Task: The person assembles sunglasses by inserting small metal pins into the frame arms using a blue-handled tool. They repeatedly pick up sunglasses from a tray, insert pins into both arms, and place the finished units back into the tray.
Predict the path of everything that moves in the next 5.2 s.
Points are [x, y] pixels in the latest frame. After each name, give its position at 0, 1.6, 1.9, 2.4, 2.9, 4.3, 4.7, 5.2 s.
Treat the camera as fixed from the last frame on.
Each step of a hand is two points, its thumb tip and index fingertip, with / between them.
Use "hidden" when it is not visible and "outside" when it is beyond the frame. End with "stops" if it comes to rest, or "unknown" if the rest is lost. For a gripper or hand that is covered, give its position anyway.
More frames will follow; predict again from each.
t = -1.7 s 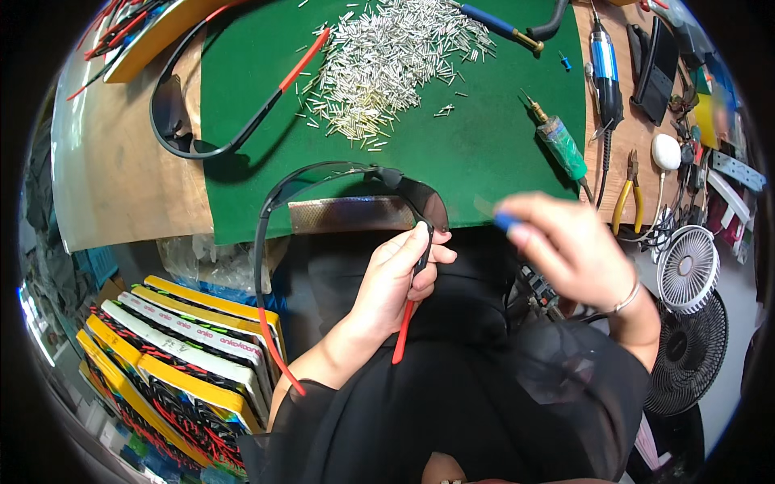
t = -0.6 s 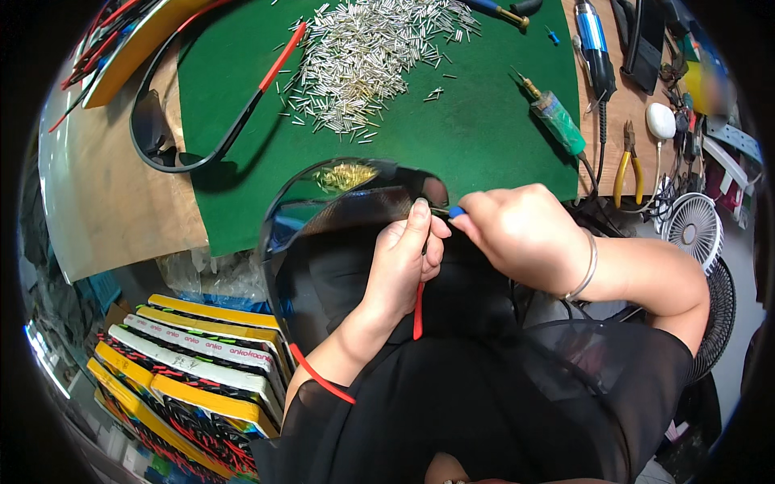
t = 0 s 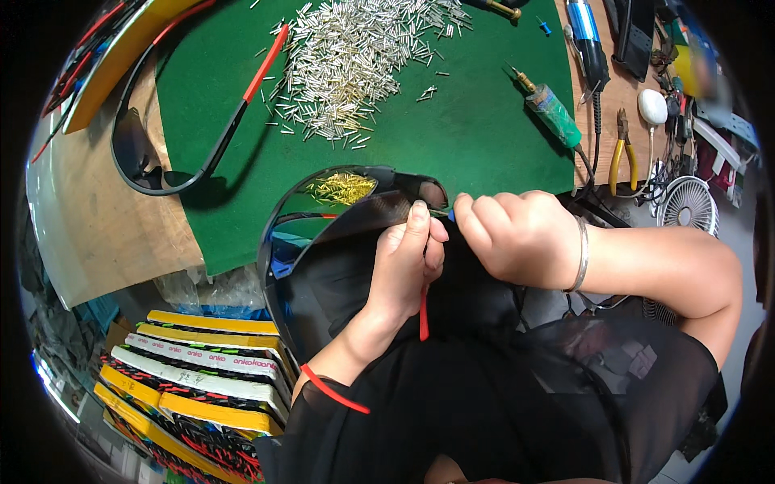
right hand: [475, 230]/[483, 218] [461, 222]/[489, 214] [469, 224]/[488, 213] [469, 227]/[484, 216] [465, 233]/[485, 216] [474, 232]/[484, 214] [479, 233]/[479, 210] [475, 238]/[483, 216]

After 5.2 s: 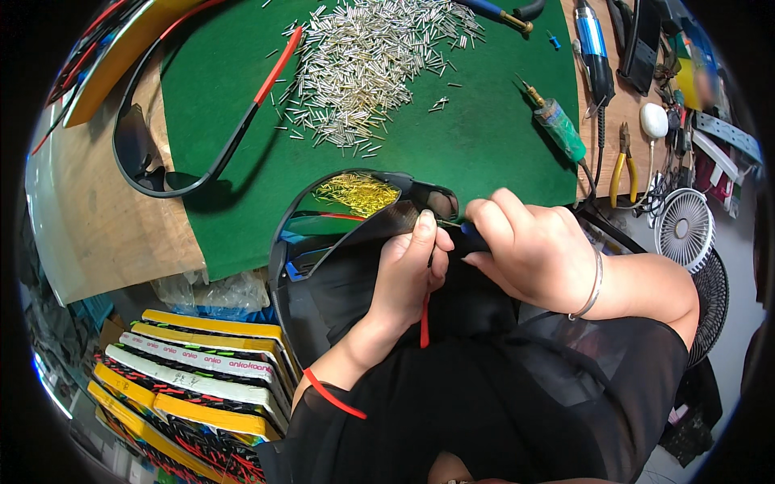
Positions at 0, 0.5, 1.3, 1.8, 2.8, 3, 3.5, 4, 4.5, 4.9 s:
black mirrored sunglasses with red tips: [361, 200] [361, 199] [362, 199] [361, 198] [352, 252] [343, 239] [315, 215] [386, 261] [388, 260] [410, 260]
blue-handled brass hand tool: [470, 229] [468, 228] [470, 229] [469, 226] [450, 23] [467, 39] stops
yellow-handled pliers: [625, 161] [625, 161] [625, 161] [625, 161] [625, 161] [627, 161] [633, 162] [470, 285] [467, 287] [480, 300]
left hand: [421, 212]/[444, 245] [421, 211]/[444, 245] [421, 211]/[444, 245] [423, 211]/[444, 247] [422, 235]/[439, 246] [424, 237]/[435, 243] [407, 227]/[425, 233] [388, 242]/[404, 247] [384, 243]/[388, 250] [399, 257]/[398, 245]
right hand: [480, 249]/[490, 228] [480, 246]/[486, 224] [482, 247]/[487, 226] [482, 245]/[492, 230] [475, 51]/[474, 21] [602, 121]/[619, 105] [626, 179]/[630, 176] [463, 296]/[459, 262] [454, 296]/[450, 261] [449, 302]/[442, 272]

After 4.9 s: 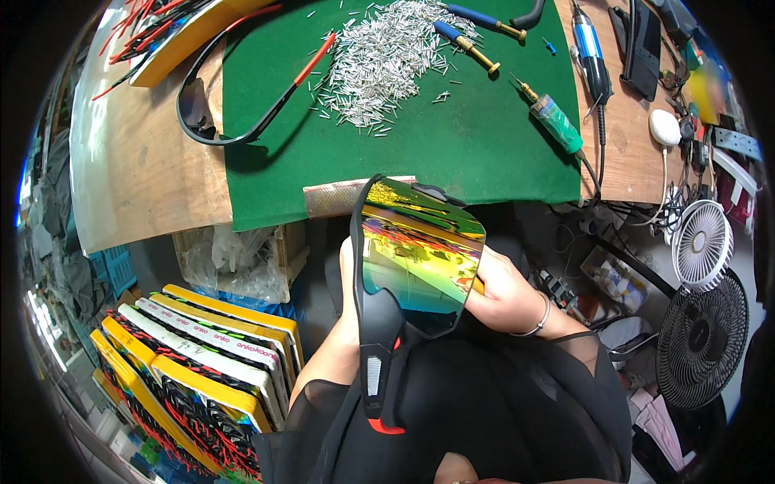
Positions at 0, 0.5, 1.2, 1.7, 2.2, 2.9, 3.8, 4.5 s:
black mirrored sunglasses with red tips: [415, 242] [418, 243] [452, 266] [229, 198] [317, 192] [459, 211] [469, 160] [452, 204]
yellow-handled pliers: [478, 286] hidden hidden [486, 265] [594, 247] [630, 162] stops
left hand: [405, 236]/[406, 227] [395, 226]/[402, 229] [393, 226]/[410, 219] [314, 202]/[343, 211] [401, 199]/[417, 216] [446, 224]/[453, 227] [443, 231]/[454, 212] [434, 235]/[447, 226]
right hand: [448, 285]/[443, 253] [439, 285]/[439, 257] [445, 294]/[444, 267] [475, 287]/[480, 262] [586, 259]/[596, 233] [476, 210]/[463, 178] [471, 183]/[462, 174] [469, 197]/[458, 183]

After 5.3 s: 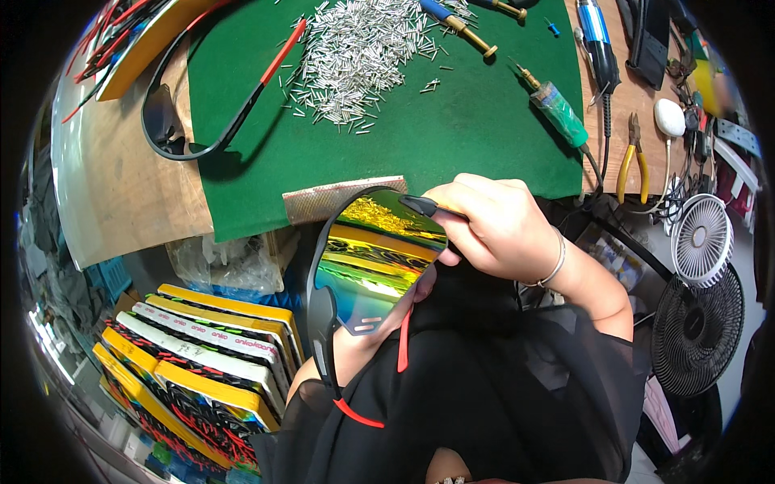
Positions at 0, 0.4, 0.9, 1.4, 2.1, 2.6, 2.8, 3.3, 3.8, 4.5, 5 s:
black mirrored sunglasses with red tips: [375, 242] [348, 240] [344, 198] [352, 192] [351, 193] [352, 193] [351, 193] [356, 178] [359, 154] stops
green electric screwdriver: [557, 111] [557, 111] [543, 117] [506, 101] [500, 103] [498, 104] [487, 108] [535, 148] [486, 228] stops
small metal pin: hidden hidden hidden hidden hidden hidden hidden [450, 128] [442, 220] [442, 218] hidden
left hand: [421, 227]/[436, 230] [420, 224]/[433, 231] [423, 222]/[439, 227] [427, 214]/[441, 222] [428, 214]/[442, 224] [429, 213]/[444, 223] [428, 214]/[443, 224] [427, 210]/[442, 219] [428, 204]/[449, 221] stops
right hand: [438, 227]/[436, 209] [490, 191]/[493, 140] [528, 128]/[527, 91] [476, 125]/[460, 87] [474, 124]/[453, 91] [477, 124]/[452, 91] [470, 128]/[442, 96] [516, 173]/[465, 142] [494, 240]/[470, 218] [491, 239]/[469, 218] [490, 234]/[459, 211]

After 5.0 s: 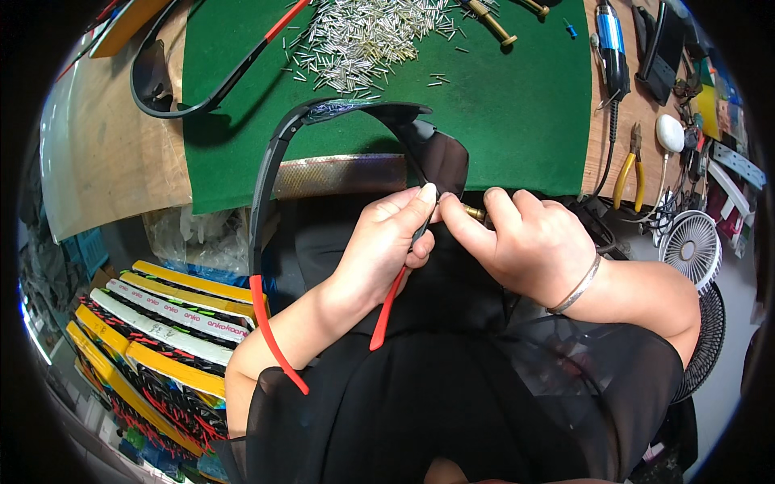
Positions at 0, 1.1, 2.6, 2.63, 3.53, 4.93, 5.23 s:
black mirrored sunglasses with red tips: [357, 121] [330, 116] [360, 154] [359, 152] [356, 162] [389, 226] [371, 221]
blue-handled brass hand tool: [487, 18] [487, 18] outside outside [459, 197] [476, 202] [468, 196]
green electric screwdriver: [480, 214] hidden [571, 104] stops
left hand: [429, 184]/[446, 207] [424, 189]/[446, 202] [426, 195]/[446, 202] [426, 194]/[447, 204] [421, 188]/[444, 209] [430, 197]/[443, 229] [426, 196]/[439, 227]
right hand: [489, 224]/[460, 196] [545, 136]/[543, 83] [469, 12]/outside [466, 9]/outside [467, 199]/[451, 179] [467, 207]/[483, 197] [454, 198]/[477, 206]

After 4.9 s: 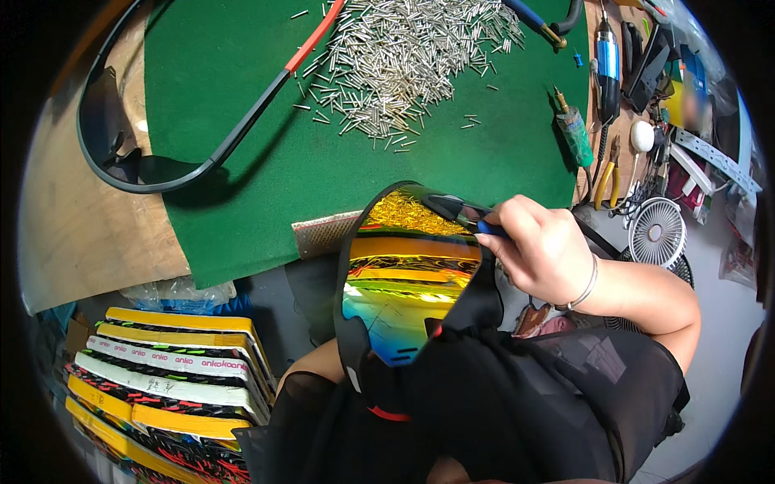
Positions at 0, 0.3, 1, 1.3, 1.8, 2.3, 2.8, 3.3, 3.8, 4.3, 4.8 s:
black mirrored sunglasses with red tips: [406, 257] [387, 254] [384, 266] [375, 259] [369, 260] [379, 274] [360, 254] [359, 253] [376, 258] [366, 172] [391, 162]
blue-handled brass hand tool: [489, 227] [481, 223] [481, 226] [481, 218] [481, 224] [486, 234] [478, 222] [478, 225] [482, 228] [528, 136] [542, 120]
left hand: [445, 226]/[458, 254] [441, 225]/[454, 252] [433, 229]/[443, 256] [447, 226]/[451, 254] [444, 227]/[447, 255] [438, 228]/[445, 259] [429, 223]/[434, 255] [443, 223]/[443, 257] [444, 228]/[443, 258] [444, 224]/[456, 243] [456, 234]/[470, 243]
right hand: [489, 239]/[502, 228] [478, 232]/[494, 234] [476, 235]/[502, 248] [496, 237]/[504, 228] [475, 236]/[491, 241] [482, 240]/[496, 236] [488, 239]/[503, 231] [479, 235]/[497, 227] [478, 239]/[500, 237] [524, 151]/[530, 136] [480, 211]/[487, 186]

